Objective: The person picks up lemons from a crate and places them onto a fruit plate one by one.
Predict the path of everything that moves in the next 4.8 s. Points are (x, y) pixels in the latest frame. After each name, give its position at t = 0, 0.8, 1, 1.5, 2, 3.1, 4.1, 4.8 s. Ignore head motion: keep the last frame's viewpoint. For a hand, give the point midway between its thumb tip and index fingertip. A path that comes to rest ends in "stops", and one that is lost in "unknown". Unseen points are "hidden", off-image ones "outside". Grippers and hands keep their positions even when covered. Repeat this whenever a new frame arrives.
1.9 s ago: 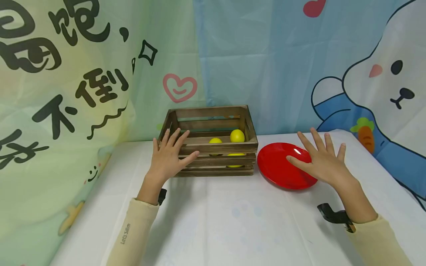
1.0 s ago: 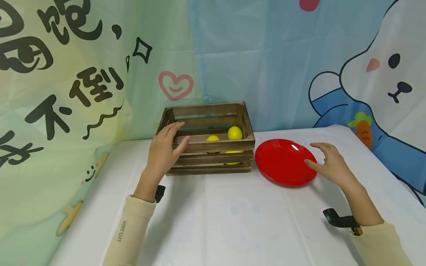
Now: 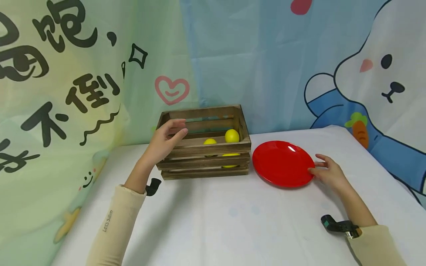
left hand: (196, 127) (204, 113) (207, 113) (211, 105) (212, 97) (223, 116) (230, 116) (235, 120)

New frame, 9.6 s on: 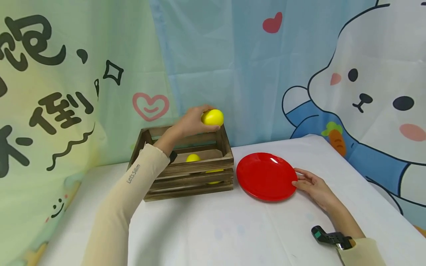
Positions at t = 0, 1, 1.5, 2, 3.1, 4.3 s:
yellow lemon: (213, 118) (262, 142) (281, 173) (274, 179) (271, 176) (258, 165)
left hand: (227, 120) (276, 144) (292, 172) (284, 179) (278, 178) (281, 171)

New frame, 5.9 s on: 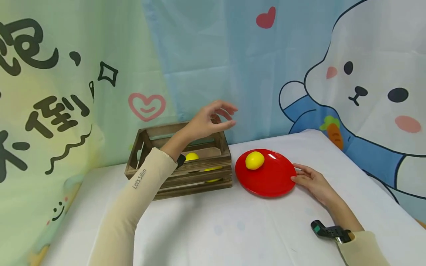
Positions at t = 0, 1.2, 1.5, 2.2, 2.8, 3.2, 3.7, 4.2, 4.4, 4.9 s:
left hand: (242, 118) (209, 125) (208, 126) (205, 137) (207, 143) (203, 154) (204, 161) (202, 163) (201, 162) (203, 155)

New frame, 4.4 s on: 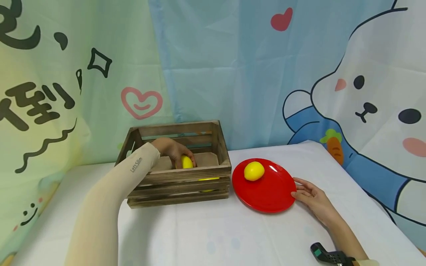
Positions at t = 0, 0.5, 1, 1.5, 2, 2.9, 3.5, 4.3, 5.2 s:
yellow lemon: (186, 163) (189, 157) (193, 146) (199, 137) (199, 123) (228, 148) (263, 181) (270, 189) (273, 185)
left hand: (197, 167) (200, 160) (206, 149) (212, 141) (214, 125) (244, 146) (277, 179) (281, 187) (283, 184)

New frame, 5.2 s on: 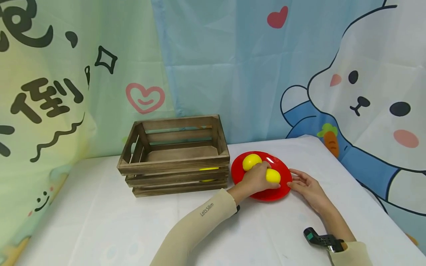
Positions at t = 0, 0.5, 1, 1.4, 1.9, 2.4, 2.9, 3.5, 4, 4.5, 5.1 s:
left hand: (280, 176) (280, 178) (286, 174) (293, 169) (290, 150) (255, 124) (225, 99) (220, 116) (219, 131) (221, 145) (220, 156)

